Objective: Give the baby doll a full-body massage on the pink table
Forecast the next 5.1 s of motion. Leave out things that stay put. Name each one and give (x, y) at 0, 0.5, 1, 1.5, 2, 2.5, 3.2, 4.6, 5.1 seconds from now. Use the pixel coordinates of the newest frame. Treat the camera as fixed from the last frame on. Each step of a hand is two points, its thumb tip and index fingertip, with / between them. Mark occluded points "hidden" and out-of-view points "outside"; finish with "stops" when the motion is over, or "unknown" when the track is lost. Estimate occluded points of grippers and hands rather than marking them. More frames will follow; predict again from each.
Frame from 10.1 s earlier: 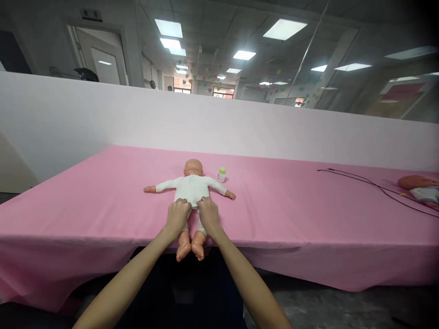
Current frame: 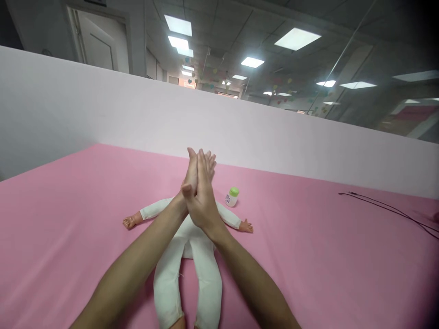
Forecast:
right hand: (195, 176)/(204, 147) (202, 170)/(202, 148) unknown

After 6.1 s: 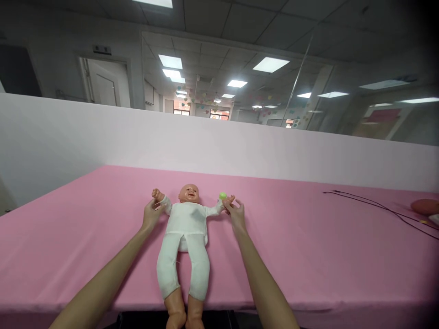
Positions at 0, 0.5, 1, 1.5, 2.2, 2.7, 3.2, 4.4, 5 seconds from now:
left hand: (167, 203)/(165, 200) (175, 215)/(182, 215) (159, 202)/(158, 208) (175, 215)/(182, 213) (170, 214)/(178, 210) (163, 204)/(162, 209) (171, 214)/(179, 215) (166, 206)/(165, 208) (170, 215)/(176, 211)
right hand: (224, 201)/(230, 199) (198, 226)/(193, 222) (217, 205)/(218, 202) (201, 222)/(193, 218) (203, 221)/(200, 212) (212, 206)/(213, 203) (199, 225)/(196, 219) (211, 207)/(212, 204) (200, 222)/(198, 212)

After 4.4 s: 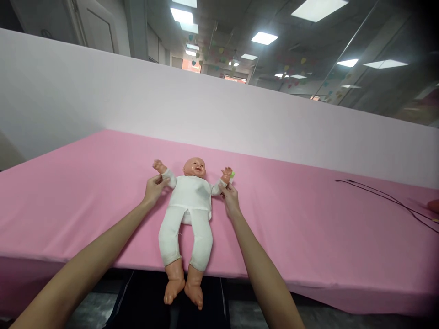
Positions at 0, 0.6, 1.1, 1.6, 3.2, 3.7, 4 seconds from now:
left hand: (170, 178)/(169, 180) (174, 187)/(180, 184) (173, 184)/(177, 181) (164, 177)/(150, 164) (220, 160)/(232, 166) (197, 173)/(212, 165) unknown
right hand: (219, 184)/(219, 180) (205, 198)/(203, 188) (210, 193)/(210, 184) (226, 182)/(228, 178) (225, 173)/(225, 165) (165, 209)/(181, 175) (167, 207)/(184, 170)

